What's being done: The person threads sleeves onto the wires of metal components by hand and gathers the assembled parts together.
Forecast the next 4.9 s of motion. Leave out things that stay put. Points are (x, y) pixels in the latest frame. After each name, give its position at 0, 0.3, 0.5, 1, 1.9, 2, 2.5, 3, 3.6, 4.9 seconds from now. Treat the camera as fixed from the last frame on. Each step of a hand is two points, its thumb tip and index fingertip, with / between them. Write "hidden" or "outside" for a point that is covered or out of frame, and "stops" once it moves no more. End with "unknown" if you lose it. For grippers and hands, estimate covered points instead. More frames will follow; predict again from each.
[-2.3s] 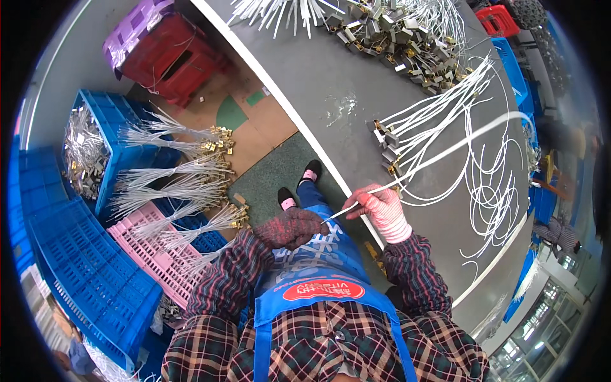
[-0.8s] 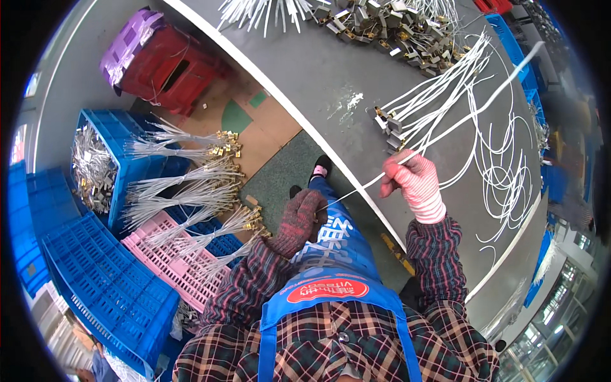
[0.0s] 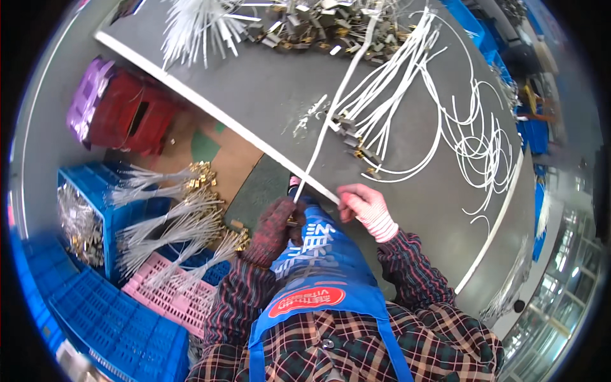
metal component with wire: (294, 208) (299, 181) (323, 146) hidden hidden hidden hidden hidden hidden hidden
white sleeve: (338, 97) (337, 81) (377, 68) hidden hidden hidden hidden hidden hidden hidden
white sleeve: (438, 134) (438, 134) (440, 140) (456, 137) (472, 58) (454, 51) (422, 61) (390, 10) (379, 29) (418, 43)
metal component with wire: hidden hidden hidden hidden hidden hidden (343, 33) (342, 63) (306, 141) (301, 164)
white sleeve: (440, 137) (440, 137) (442, 144) (460, 143) (485, 77) (476, 76) (440, 54) (404, 17) (394, 33) (432, 75)
left hand: (291, 204)/(304, 210) (296, 184)/(305, 188) (324, 149)/(327, 153) (396, 144)/(389, 109) (358, 50)/(343, 43) (357, 36)/(342, 36) (345, 39)/(344, 45) (338, 96)/(339, 104) (271, 226)/(272, 234) (242, 250)/(245, 254)
right hand: (348, 195)/(342, 191) (397, 183)/(401, 172) (403, 187)/(405, 179) (430, 185)/(430, 179) (420, 107)/(417, 107) (411, 114)/(410, 112) (406, 115)/(404, 119) (365, 80)/(355, 85) (335, 86)/(325, 87) (391, 71)/(380, 70)

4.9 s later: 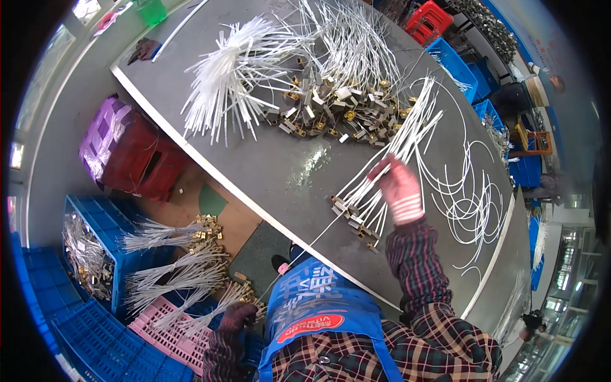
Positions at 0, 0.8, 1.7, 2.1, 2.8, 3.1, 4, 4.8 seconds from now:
white sleeve: (425, 167) (421, 157) (382, 112) (374, 113) (361, 101) (365, 122) (406, 122) (414, 128)
metal component with wire: hidden hidden (309, 140) (306, 145) (307, 150) (314, 155) (290, 242) (298, 263)
left hand: (254, 308)/(256, 312) (362, 132)/(349, 108) (302, 155)/(305, 154) (304, 176)/(298, 171) (291, 182)/(293, 183) (291, 201)/(293, 204) (243, 338)/(246, 341) (264, 323)/(266, 325)
right hand: (390, 167)/(381, 162) (369, 193)/(369, 201) (344, 163)/(336, 162) (329, 161)/(321, 162) (310, 163)/(306, 167) (317, 171)/(303, 171) (356, 145)/(347, 141) (344, 193)/(340, 194)

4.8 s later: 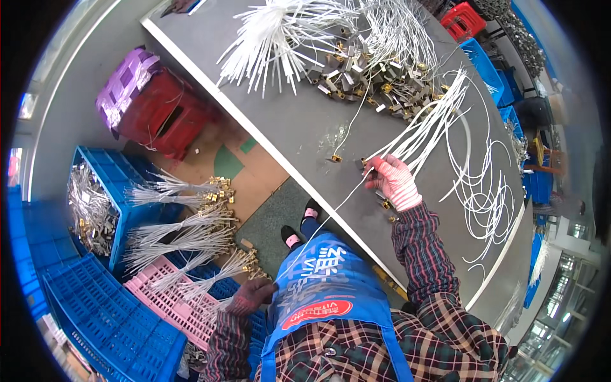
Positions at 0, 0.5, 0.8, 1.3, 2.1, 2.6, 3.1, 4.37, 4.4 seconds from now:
white sleeve: (451, 108) (462, 90) (428, 128) (438, 159) (448, 148) (449, 148) (427, 124) stops
metal component with wire: (320, 227) (321, 235) (326, 241) (339, 241) (351, 227) (355, 220) (367, 194) (350, 134) (350, 134)
left hand: (273, 291)/(274, 293) (286, 268)/(290, 271) (322, 250)/(324, 253) (338, 248)/(338, 249) (360, 202)/(366, 220) (361, 193)/(368, 207) (378, 168)/(382, 183) (416, 176)/(412, 165) (417, 176)/(413, 165)
right hand: (377, 160)/(372, 162) (380, 179)/(372, 182) (363, 207)/(357, 212) (386, 202)/(380, 205) (390, 193)/(382, 193) (386, 192)/(384, 195) (409, 171)/(397, 168) (429, 183)/(429, 173) (427, 182)/(426, 174)

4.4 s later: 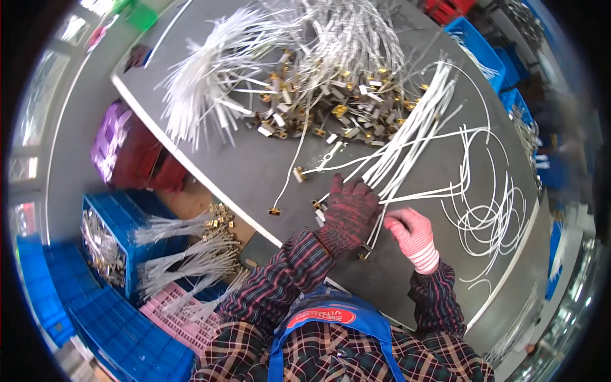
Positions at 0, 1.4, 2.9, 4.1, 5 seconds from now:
metal component with wire: (295, 157) (299, 204) (284, 258) (305, 238) (323, 223)
white sleeve: (460, 183) (350, 169) (394, 148) (414, 159) (421, 158)
white sleeve: (467, 188) (371, 175) (413, 155) (427, 176) (434, 187)
left hand: (377, 213)/(373, 200) (280, 272)/(285, 281) (260, 310)/(261, 313) (291, 255)/(295, 256) (318, 196)/(332, 218)
right hand: (389, 221)/(389, 209) (296, 230)/(289, 227) (346, 171)/(339, 167) (364, 191)/(360, 191) (338, 209)/(336, 209)

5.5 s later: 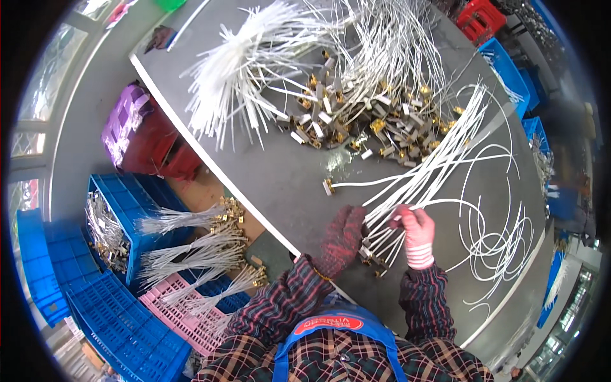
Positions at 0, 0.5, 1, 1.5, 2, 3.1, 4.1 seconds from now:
white sleeve: (470, 204) (465, 181) (440, 163) (403, 144) (392, 149) (404, 201) (411, 216)
metal component with wire: hidden (327, 97) (334, 157) (311, 225) (294, 247) (295, 281) (301, 280)
left hand: (361, 213)/(363, 216) (334, 128)/(330, 110) (326, 198)/(319, 187) (299, 262)/(302, 263) (265, 295)/(269, 295) (271, 310)/(277, 312) (298, 287)/(305, 289)
right hand: (406, 211)/(398, 211) (409, 216)/(399, 215) (376, 198)/(369, 200) (333, 188)/(323, 187) (327, 198)/(321, 196) (320, 259)/(317, 256) (339, 255)/(337, 254)

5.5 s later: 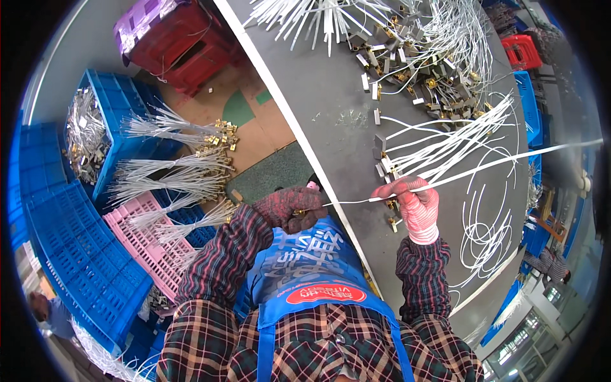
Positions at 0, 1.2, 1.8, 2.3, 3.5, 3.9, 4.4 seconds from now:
white sleeve: (487, 166) (486, 149) hidden hidden hidden hidden hidden
metal component with wire: (329, 204) (361, 184) hidden hidden hidden hidden hidden
metal component with wire: (376, 91) (376, 91) (376, 91) (394, 90) (330, 171) (336, 173) (331, 198)
white sleeve: hidden (509, 157) (504, 150) (494, 142) (496, 117) (508, 125) (485, 131)
left hand: (317, 200)/(319, 214) (374, 177)/(374, 170) (406, 181)/(407, 157) (380, 101)/(384, 86) (227, 264)/(227, 269) (224, 261)/(226, 264) (254, 240)/(256, 243)
right hand: (406, 198)/(395, 191) (373, 180)/(365, 178) (465, 189)/(468, 191) (437, 184)/(426, 179) (435, 108)/(426, 101) (448, 114)/(438, 106) (408, 161)/(399, 161)

